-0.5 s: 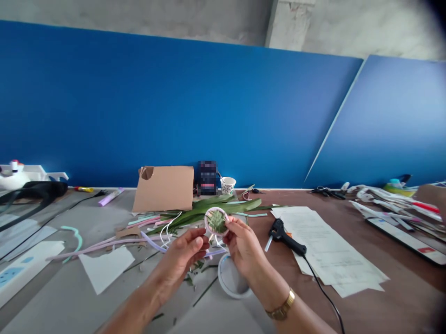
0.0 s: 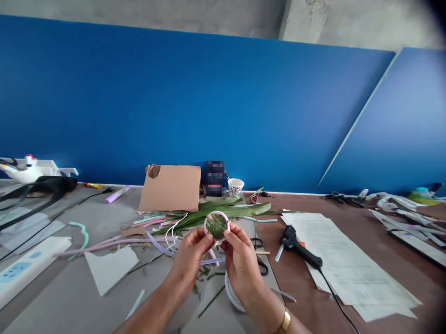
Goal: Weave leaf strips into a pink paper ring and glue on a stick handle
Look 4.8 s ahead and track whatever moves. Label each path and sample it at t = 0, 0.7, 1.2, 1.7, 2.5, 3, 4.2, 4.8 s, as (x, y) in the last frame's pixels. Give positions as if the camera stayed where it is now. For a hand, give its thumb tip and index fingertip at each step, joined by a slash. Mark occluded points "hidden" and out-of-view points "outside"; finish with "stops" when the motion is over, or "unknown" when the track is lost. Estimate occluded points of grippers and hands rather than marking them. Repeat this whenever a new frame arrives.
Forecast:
pink ring woven with green leaf strips: (217, 225) (218, 236) (217, 235) (214, 231) (211, 232) (213, 231) stops
left hand: (214, 234)/(212, 237) (213, 240)/(207, 243) (211, 237)/(207, 241) (209, 233)/(206, 239) (203, 236)/(198, 241) (203, 229)/(206, 230) (199, 227)/(203, 229) (202, 226)/(210, 223)
right hand: (224, 232)/(227, 229) (226, 226)/(223, 230) (227, 226)/(224, 232) (232, 223)/(224, 231) (221, 232)/(220, 240) (222, 230)/(221, 239) stops

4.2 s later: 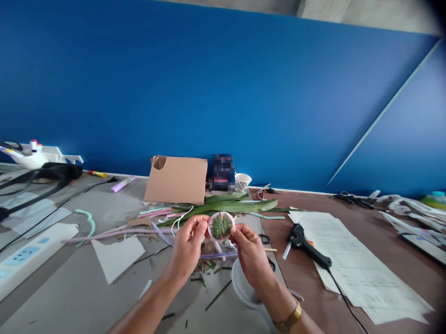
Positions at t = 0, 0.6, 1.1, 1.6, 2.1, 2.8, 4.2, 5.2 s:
pink ring woven with green leaf strips: (222, 226) (223, 224) (216, 220) (205, 211) (201, 208) (192, 204) (199, 209) (204, 211)
short wooden stick: hidden hidden (230, 228) (230, 228) (230, 228) (227, 231) (205, 226) (207, 231)
left hand: (208, 221)/(212, 223) (212, 221)/(219, 217) (218, 228)/(216, 222) (207, 217)/(204, 214) (202, 215)/(198, 216) (193, 211)/(191, 212) (198, 216)/(196, 219) (211, 221)/(206, 219)
right hand: (230, 227)/(230, 234) (232, 227)/(233, 235) (232, 225)/(227, 232) (261, 213)/(256, 209) (250, 239)/(242, 239) (233, 228)/(225, 229) (209, 237)/(207, 233) (208, 237)/(208, 239)

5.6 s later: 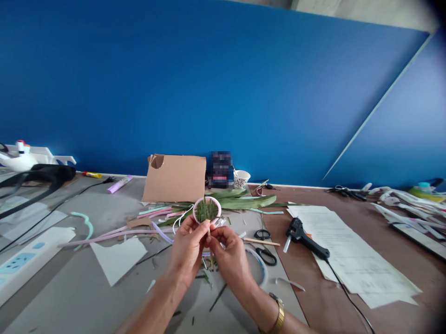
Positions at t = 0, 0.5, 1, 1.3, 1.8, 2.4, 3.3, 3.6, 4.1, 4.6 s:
pink ring woven with green leaf strips: (207, 211) (204, 207) (204, 206) (202, 207) (202, 207) (203, 208) (204, 209) (211, 214) (219, 222) (216, 215)
short wooden stick: (209, 232) (209, 233) (209, 240) (206, 241) (204, 239) (201, 239) (202, 242) (209, 250) (210, 259) (215, 256)
white tape roll: (250, 268) (250, 268) (250, 268) (250, 268) (250, 268) (249, 268) (247, 252) (247, 252) (259, 232) (272, 257)
short white tape strip: hidden hidden hidden hidden hidden hidden (246, 211) (247, 214) (272, 207) (269, 218)
left hand: (213, 219)/(208, 217) (212, 217)/(206, 214) (209, 215)/(203, 211) (209, 216)/(202, 212) (207, 215)/(202, 212) (206, 216)/(202, 213) (207, 217)/(203, 214) (216, 223)/(211, 221) (222, 232)/(219, 227) (216, 227)/(215, 221)
right hand: (210, 238)/(209, 240) (215, 232)/(211, 232) (261, 211)/(257, 210) (250, 230)/(243, 231) (247, 231)/(238, 232) (236, 237)/(233, 240) (246, 211)/(247, 218) (246, 213)/(250, 217) (276, 201)/(277, 207) (267, 217)/(265, 223)

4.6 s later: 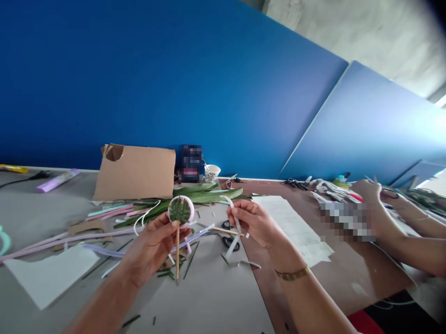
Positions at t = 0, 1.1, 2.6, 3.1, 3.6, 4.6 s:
pink ring woven with green leaf strips: (181, 211) (175, 208) (187, 235) (171, 208) (162, 202) (178, 208)
short wooden stick: (178, 252) (174, 250) (184, 262) (178, 249) (172, 246) (181, 251)
white tape roll: (233, 245) (212, 260) (218, 262) (217, 256) (209, 256) (210, 257)
short white tape strip: (232, 210) (184, 230) (198, 222) (196, 223) (186, 219) (186, 227)
left hand: (181, 223)/(181, 216) (177, 219)/(177, 215) (185, 246)/(187, 237) (172, 219)/(171, 213) (165, 214)/(165, 209) (181, 221)/(178, 216)
right hand: (230, 208)/(229, 214) (187, 239)/(185, 238) (195, 236)/(197, 243) (199, 219)/(199, 220) (185, 228)/(188, 232) (185, 234)/(190, 235)

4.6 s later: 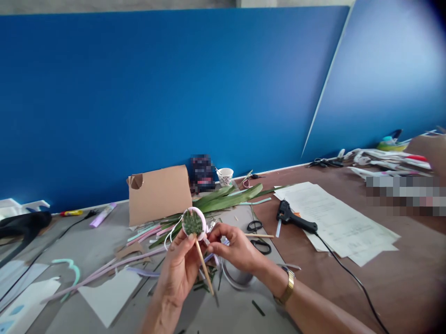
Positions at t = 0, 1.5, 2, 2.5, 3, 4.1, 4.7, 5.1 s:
pink ring woven with green leaf strips: (194, 223) (193, 222) (198, 223) (203, 227) (203, 227) (207, 228) (211, 226) (216, 223)
short white tape strip: (206, 239) (210, 237) (209, 257) (211, 264) (211, 276) (212, 284) (209, 274) (210, 274)
left hand: (198, 235)/(195, 231) (199, 231)/(194, 227) (204, 232)/(200, 226) (207, 236)/(204, 226) (206, 235)/(204, 229) (212, 237)/(209, 232) (215, 238)/(207, 229) (218, 239)/(210, 227)
right hand: (206, 247)/(212, 246) (216, 226)/(214, 233) (210, 227)/(208, 228) (208, 233)/(208, 233) (211, 232)/(210, 234) (213, 227)/(211, 229) (216, 226)/(217, 227) (221, 221)/(221, 223)

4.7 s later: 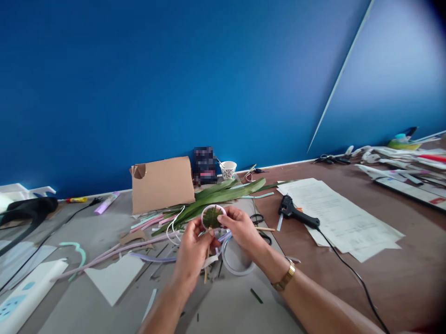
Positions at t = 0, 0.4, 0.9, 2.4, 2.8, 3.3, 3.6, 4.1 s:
pink ring woven with green leaf strips: (213, 217) (218, 214) (221, 212) (218, 222) (216, 223) (216, 223) (216, 224) (215, 228)
short wooden stick: (207, 257) (207, 259) (207, 259) (202, 259) (203, 260) (208, 266) (209, 270) (210, 274)
short white tape strip: (210, 262) (211, 262) (209, 261) (207, 264) (205, 271) (216, 264) (216, 267) (220, 273)
left hand: (217, 228)/(209, 220) (220, 229)/(212, 218) (219, 228)/(209, 214) (211, 227)/(207, 229) (212, 228)/(202, 228) (209, 229)/(203, 225) (209, 230)/(205, 226) (207, 235)/(206, 229)
right hand: (218, 216)/(219, 218) (223, 212)/(223, 215) (225, 210)/(228, 213) (220, 220)/(227, 220) (219, 222)/(225, 222) (218, 223)/(225, 222) stops

